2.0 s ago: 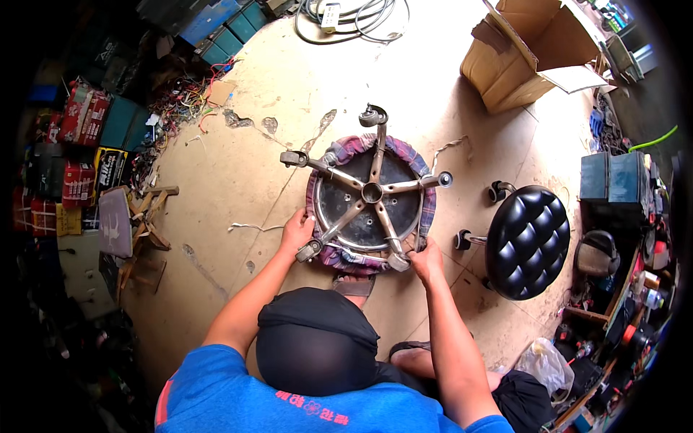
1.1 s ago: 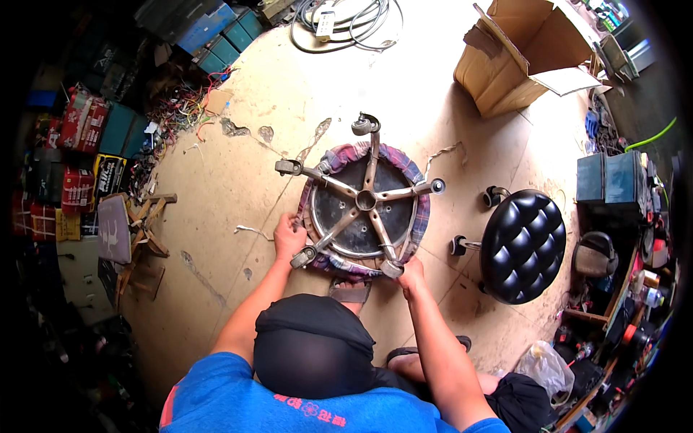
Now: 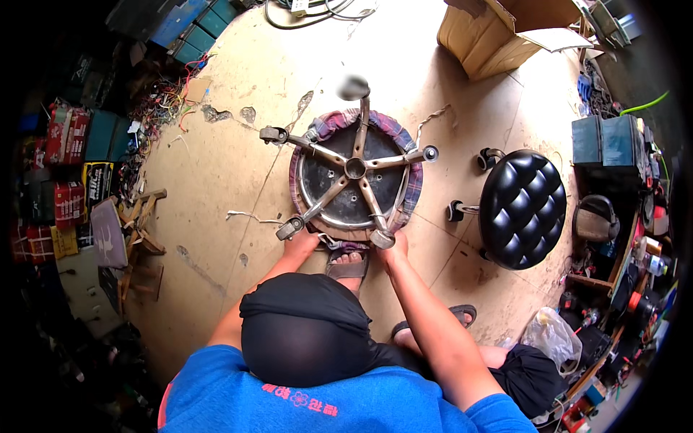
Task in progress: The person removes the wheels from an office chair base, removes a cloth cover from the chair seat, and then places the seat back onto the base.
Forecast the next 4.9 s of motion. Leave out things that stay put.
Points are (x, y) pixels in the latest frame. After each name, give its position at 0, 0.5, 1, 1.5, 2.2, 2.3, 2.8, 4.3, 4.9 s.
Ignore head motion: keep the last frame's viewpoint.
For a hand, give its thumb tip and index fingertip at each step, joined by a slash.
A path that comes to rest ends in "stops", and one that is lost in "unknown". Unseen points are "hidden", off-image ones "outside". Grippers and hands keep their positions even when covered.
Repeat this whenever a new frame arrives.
brown tufted rolling stool: (355, 174) (361, 169) (358, 157) (350, 166) (351, 166) (350, 164) (350, 162) (350, 163) (355, 184)
purple plaid cloth seat cover: (356, 181) (364, 180) (399, 158) (407, 177) (424, 180) (424, 177) (413, 154) (408, 152) (435, 161)
left hand: (320, 233)/(309, 220) (349, 257)/(339, 232) (377, 156)/(376, 160) (371, 153)/(369, 165) (368, 150)/(367, 156) (359, 144)/(359, 152) (379, 153)/(376, 160) (355, 129)/(362, 145) (351, 177)/(354, 186)
right hand: (377, 231)/(381, 232) (381, 234)/(383, 227) (403, 203)/(409, 184) (453, 147)/(468, 135) (441, 179)/(444, 177) (442, 178)/(446, 175) (391, 188)/(403, 175) (404, 195)/(406, 181) (441, 184)/(441, 178)

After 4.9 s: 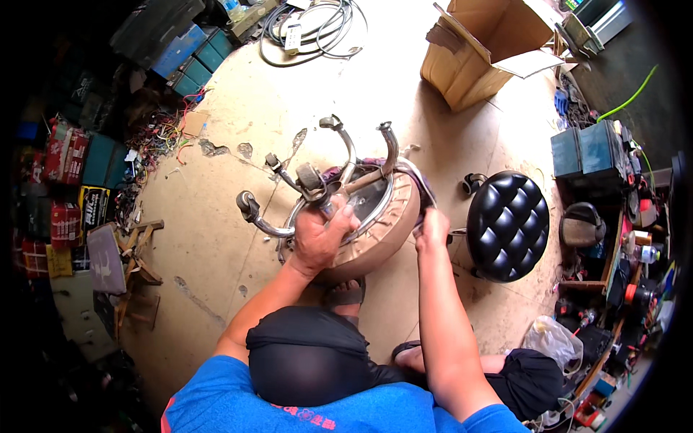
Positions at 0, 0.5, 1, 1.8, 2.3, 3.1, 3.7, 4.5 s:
brown tufted rolling stool: (349, 214) (374, 185) (270, 147) (194, 169) (172, 167) (223, 179) stops
purple plaid cloth seat cover: (418, 188) (383, 243) (388, 222) (383, 215) (381, 213) (391, 213) (457, 195) (510, 107)
left hand: (343, 209)/(346, 217) (214, 149)/(234, 162) (185, 115)/(199, 124) (146, 147)/(162, 151) (183, 165)/(152, 152) (232, 219)/(206, 218) (405, 168)/(414, 148) (393, 17)/(390, 0)
right hand: (425, 210)/(425, 204) (421, 247)/(418, 245) (445, 257)/(440, 255) (433, 221)/(429, 216) (430, 222)/(427, 218) (437, 201)/(431, 203) (496, 201)/(484, 179) (581, 128)/(576, 117)

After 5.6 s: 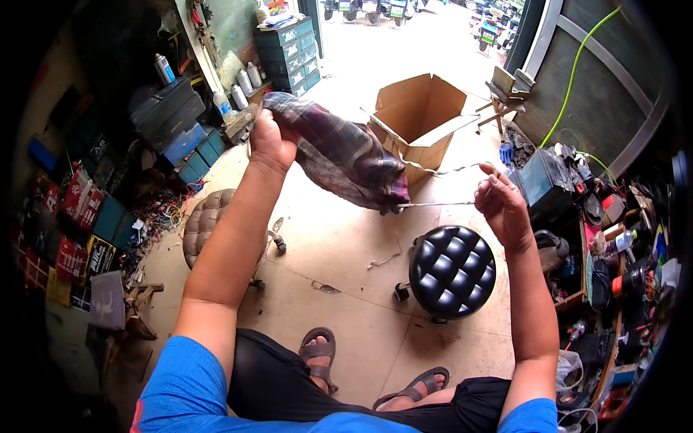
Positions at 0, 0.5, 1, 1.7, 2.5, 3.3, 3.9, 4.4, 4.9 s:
purple plaid cloth seat cover: (341, 154) (301, 159) (310, 152) (338, 170) (362, 180) (358, 205) (348, 199) (371, 191) (386, 197)
left hand: (274, 101)/(284, 92) (275, 106)/(253, 103) (282, 99)/(270, 112) (316, 103)/(306, 124) (309, 103)/(299, 117) (300, 133)/(299, 142) (297, 132)/(302, 142) (303, 151)/(307, 146) (385, 205)/(393, 180)
right hand: (495, 177)/(483, 167) (532, 167)/(515, 153) (523, 153)/(515, 140) (424, 191)/(417, 177) (426, 191)/(430, 188) (450, 185)/(437, 193) (436, 201)/(428, 193) (456, 178)/(451, 186) (382, 170)/(367, 172)

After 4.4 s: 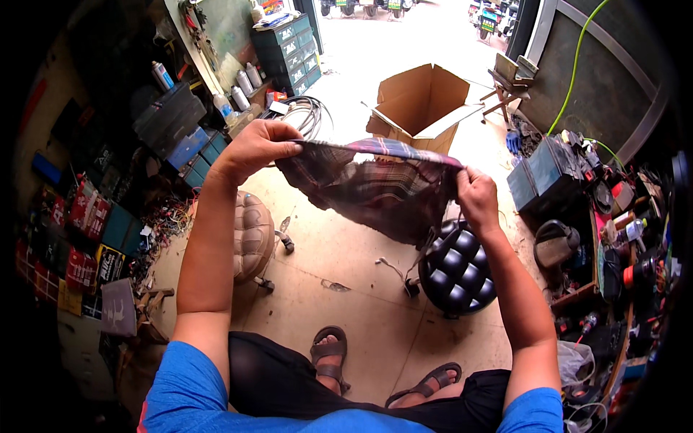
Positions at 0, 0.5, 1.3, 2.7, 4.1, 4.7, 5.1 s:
brown tufted rolling stool: (245, 238) (245, 238) (245, 238) (245, 238) (245, 238) (233, 238) (234, 223)
purple plaid cloth seat cover: (374, 188) (388, 194) (338, 146) (376, 189) (363, 264) (421, 229) (479, 237)
black tufted rolling stool: (458, 267) (458, 267) (463, 267) (395, 326) stops
left hand: (301, 151)/(306, 145) (388, 202)/(395, 176) (315, 107)/(321, 97) (360, 230)/(377, 222) (357, 280)/(374, 269) (223, 271)/(235, 266) (221, 252)/(219, 249)
right hand: (460, 171)/(455, 178) (382, 167)/(367, 169) (459, 244)/(482, 218) (413, 177)/(387, 163) (358, 270)/(354, 248) (408, 237)/(414, 226) (460, 246)/(469, 230)

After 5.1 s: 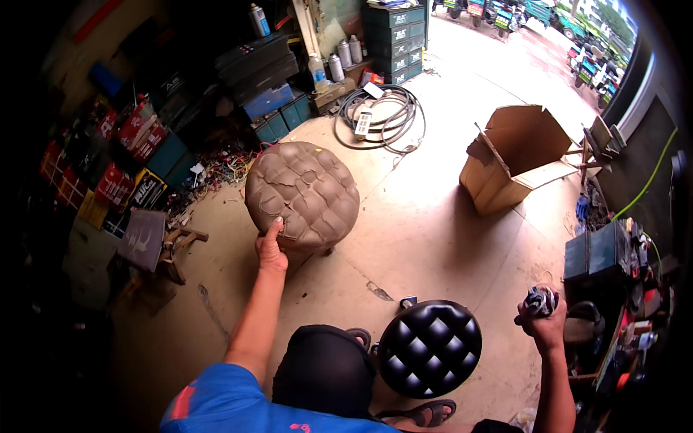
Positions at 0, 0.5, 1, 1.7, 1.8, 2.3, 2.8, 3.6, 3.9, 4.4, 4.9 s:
brown tufted rolling stool: (302, 197) (401, 210) (509, 249) (505, 294) (495, 286) (516, 273) (506, 271) (499, 260) (490, 212) (453, 131) (405, 183)
purple plaid cloth seat cover: (538, 303) (525, 284) (583, 336) (593, 337) (587, 331) (594, 346) (586, 341) (589, 327) (528, 332) (450, 304) (421, 334)
black tufted rolling stool: (430, 349) (430, 349) (430, 349) (430, 349) (430, 349) (430, 349) (430, 349) (430, 349) (430, 349) (435, 351) (405, 367)
left hand: (279, 222)/(275, 217) (342, 214)/(358, 188) (500, 277)/(515, 209) (496, 315)/(525, 328) (491, 313)/(521, 326) (507, 261)/(507, 184) (509, 254)/(500, 242) (497, 248)/(493, 240) (487, 208)/(489, 201) (445, 137)/(463, 138) (415, 149)/(433, 150)
right hand: (520, 305)/(532, 293) (536, 274)/(527, 262) (583, 333)/(580, 314) (585, 338)/(579, 322) (584, 335)/(576, 322) (592, 341)/(586, 326) (584, 336)/(580, 330) (587, 321)/(584, 304) (522, 324)/(524, 315) (454, 321)/(452, 309) (426, 345)/(426, 332)

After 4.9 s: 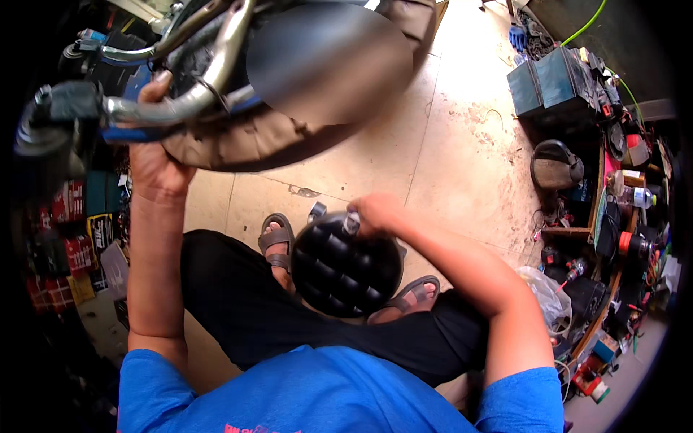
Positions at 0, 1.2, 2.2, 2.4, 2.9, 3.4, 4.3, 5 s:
brown tufted rolling stool: (276, 76) (340, 48) (350, 115) (349, 175) (329, 191) (313, 206) (310, 191) (310, 188)
purple plaid cloth seat cover: (352, 222) (407, 230) (526, 246) (522, 280) (521, 279) (518, 295) (513, 281) (510, 280)
left hand: (163, 80)/(190, 60) (238, 73)/(265, 65) (215, 111)/(265, 87) (194, 158)/(245, 119) (206, 179)/(254, 152) (175, 224)/(219, 149) (178, 210)/(213, 140) (183, 206)/(219, 140)
right hand: (361, 233)/(358, 218) (394, 207)/(405, 197) (558, 201)/(537, 183) (543, 240)/(523, 229) (535, 237)/(516, 226) (525, 266)/(513, 243) (521, 247)/(508, 230) (523, 246)/(503, 222)

